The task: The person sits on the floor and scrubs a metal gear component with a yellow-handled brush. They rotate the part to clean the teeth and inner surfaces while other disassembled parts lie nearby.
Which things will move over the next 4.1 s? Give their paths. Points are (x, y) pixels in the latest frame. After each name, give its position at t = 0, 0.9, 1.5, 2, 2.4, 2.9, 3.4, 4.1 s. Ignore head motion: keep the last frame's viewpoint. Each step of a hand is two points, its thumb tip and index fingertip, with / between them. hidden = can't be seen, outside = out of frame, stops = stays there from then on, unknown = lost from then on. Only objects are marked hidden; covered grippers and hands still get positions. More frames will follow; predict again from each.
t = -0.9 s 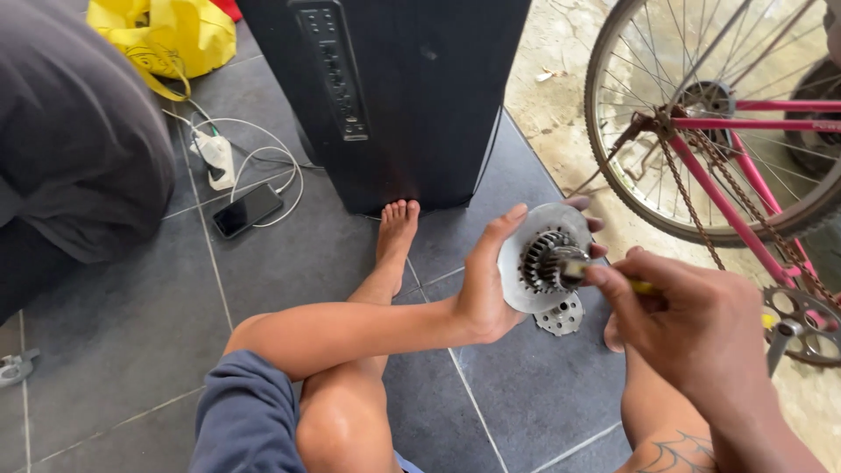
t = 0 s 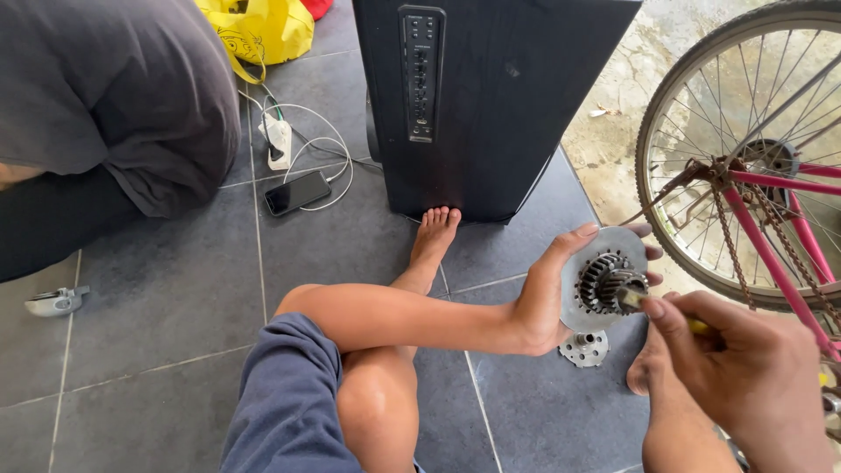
yellow-handled brush: (690, 323) (708, 315) (707, 322) (700, 321) (692, 327) (699, 326) (693, 327) (709, 320)
left hand: (591, 225)/(649, 229) (617, 248)/(657, 234) (612, 238)/(654, 226) (604, 238)/(649, 224) (604, 237)/(651, 225) (608, 241)/(654, 226) (607, 242)/(647, 225) (618, 234)/(658, 220)
right hand: (650, 308)/(664, 323) (667, 298)/(677, 305) (670, 298)/(679, 314) (665, 299)/(671, 314) (655, 313)/(666, 306) (665, 311)/(669, 309) (648, 312)/(662, 326) (667, 302)/(668, 316)

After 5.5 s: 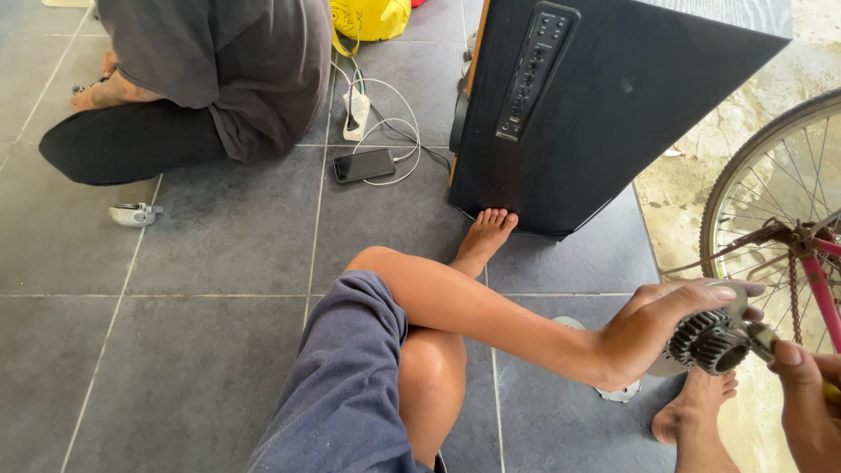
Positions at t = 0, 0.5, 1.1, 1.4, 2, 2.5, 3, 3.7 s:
metal gear with round disc: (703, 334) (698, 327) (676, 329) (675, 325) (669, 293) (664, 280) (668, 295) (677, 314)
yellow-handled brush: (817, 381) (808, 383) (773, 389) (777, 395) (716, 388) (727, 363) (737, 370) (739, 381)
left hand: (723, 288)/(766, 288) (715, 284)/(759, 282) (689, 281)/(733, 282) (680, 276)/(733, 281) (631, 222)/(718, 230) (614, 214)/(708, 215) (641, 234)/(715, 231) (687, 262)/(752, 268)
right hand: (778, 351)/(781, 364) (770, 353)/(764, 373) (731, 358)/(745, 379) (722, 368)/(724, 397) (669, 368)/(688, 383) (672, 343)/(692, 357) (684, 360)/(714, 372) (690, 372)/(728, 383)

